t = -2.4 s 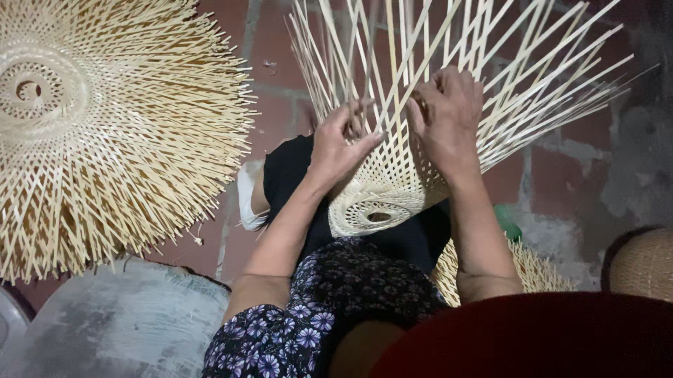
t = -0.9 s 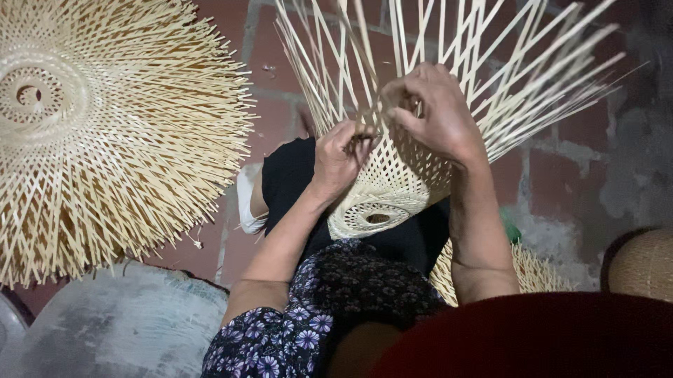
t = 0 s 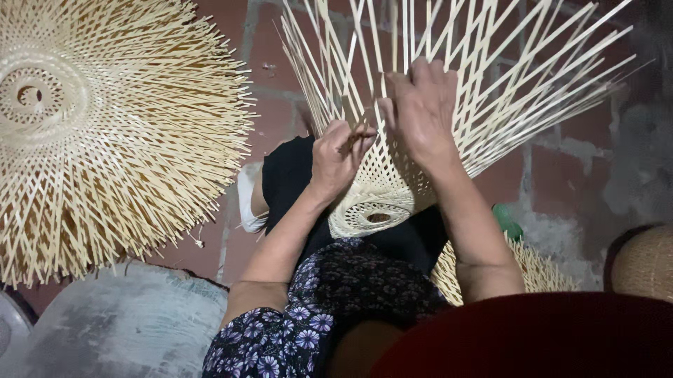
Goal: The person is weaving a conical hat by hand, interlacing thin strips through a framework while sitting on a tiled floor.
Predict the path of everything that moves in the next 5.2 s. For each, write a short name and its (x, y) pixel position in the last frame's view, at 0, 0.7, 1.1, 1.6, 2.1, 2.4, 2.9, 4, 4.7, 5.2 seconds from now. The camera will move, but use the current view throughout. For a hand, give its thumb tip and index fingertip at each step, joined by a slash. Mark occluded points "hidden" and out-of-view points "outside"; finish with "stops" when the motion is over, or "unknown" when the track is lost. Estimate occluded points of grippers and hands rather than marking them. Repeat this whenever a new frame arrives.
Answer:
partly woven bamboo hat: (394, 155) (392, 154) (385, 154) (447, 143) (419, 161) (409, 161) (417, 157) (412, 156) (408, 153) (408, 152)
left hand: (374, 136)/(371, 132) (368, 136)/(360, 133) (345, 124)/(331, 101) (440, 108)/(438, 108) (402, 139)/(400, 134) (390, 138)/(390, 132) (408, 152)/(404, 132) (408, 145)/(400, 135) (407, 140)/(406, 139) (402, 140)/(393, 135)
right hand: (382, 96)/(392, 83) (380, 116)/(383, 109) (379, 103)/(395, 103) (544, 98)/(539, 127) (444, 111)/(441, 117) (434, 109)/(430, 119) (448, 115)/(460, 106) (440, 136)/(445, 132) (410, 121)/(420, 110) (428, 107)/(440, 105)

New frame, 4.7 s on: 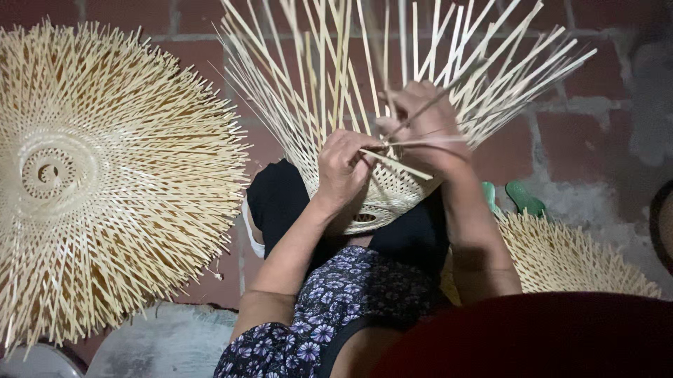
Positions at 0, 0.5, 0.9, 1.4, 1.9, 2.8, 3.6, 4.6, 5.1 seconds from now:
left hand: (379, 143)/(378, 143) (376, 144)/(366, 142) (372, 144)/(366, 145) (376, 143)/(372, 144) (374, 141)/(365, 135) (371, 146)/(363, 143) (366, 148)/(360, 147) (358, 141)/(357, 141) (357, 147)/(355, 145)
right hand: (378, 124)/(386, 111) (393, 106)/(405, 101) (386, 103)/(393, 96) (369, 122)/(375, 105) (384, 103)/(387, 90) (377, 117)/(377, 103) (370, 98)/(378, 84) (363, 92)/(369, 90) (358, 110)/(374, 100)

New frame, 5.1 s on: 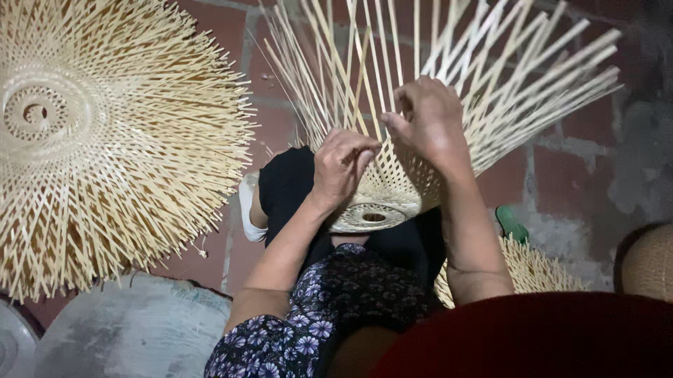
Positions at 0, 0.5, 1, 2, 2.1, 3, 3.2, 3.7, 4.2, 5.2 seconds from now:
partly woven bamboo hat: (392, 155) (392, 156) (392, 158) (398, 161) (404, 164) (405, 163) (403, 163) (400, 161) (401, 159) (393, 160)
left hand: (379, 149)/(377, 146) (374, 144)/(369, 143) (376, 145)/(367, 143) (381, 128)/(373, 121) (389, 137)/(376, 116) (408, 151)/(394, 119) (404, 149)/(394, 132) (394, 147)/(400, 145) (389, 143)/(383, 132) (391, 143)/(380, 136)
right hand: (385, 113)/(402, 105) (380, 126)/(386, 114) (390, 122)/(394, 116) (441, 106)/(434, 108) (445, 112)/(443, 105) (426, 117)/(432, 123) (425, 108)/(431, 114) (398, 122)/(407, 111) (423, 109)/(429, 107) (424, 135)/(427, 126)

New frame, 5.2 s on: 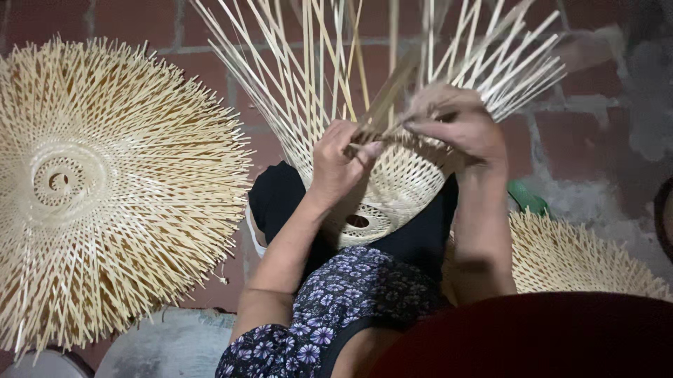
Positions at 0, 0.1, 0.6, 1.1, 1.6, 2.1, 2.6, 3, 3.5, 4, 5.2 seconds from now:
left hand: (381, 142)/(370, 137) (379, 139)/(369, 136) (373, 144)/(369, 138) (372, 133)/(365, 129) (372, 143)/(367, 138) (371, 137)/(362, 137) (334, 116)/(314, 98) (337, 134)/(332, 129) (364, 140)/(344, 111) (370, 132)/(357, 123) (386, 139)/(371, 133)
right hand: (409, 129)/(410, 119) (421, 130)/(417, 115) (386, 104)/(386, 95) (397, 126)/(394, 118) (381, 96)/(385, 89) (386, 124)/(384, 117) (392, 95)/(393, 103) (414, 87)/(410, 89) (410, 93)/(414, 83) (414, 94)/(413, 87) (418, 113)/(418, 94)

